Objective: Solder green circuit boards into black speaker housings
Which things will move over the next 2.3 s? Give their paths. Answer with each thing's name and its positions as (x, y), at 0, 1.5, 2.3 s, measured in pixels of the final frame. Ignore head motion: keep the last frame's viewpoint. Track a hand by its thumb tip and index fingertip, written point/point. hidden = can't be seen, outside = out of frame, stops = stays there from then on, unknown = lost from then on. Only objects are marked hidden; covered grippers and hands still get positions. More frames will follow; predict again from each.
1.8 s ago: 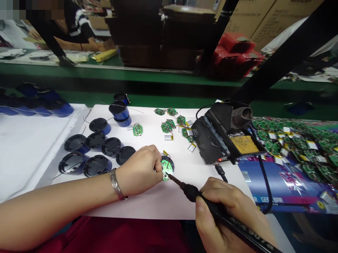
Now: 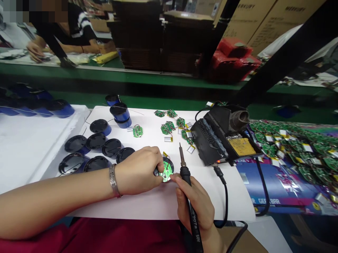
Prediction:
black soldering iron: (190, 201) (178, 128) (176, 129)
right hand: (180, 189)/(176, 177) (167, 122)/(167, 121) (165, 122)/(166, 120)

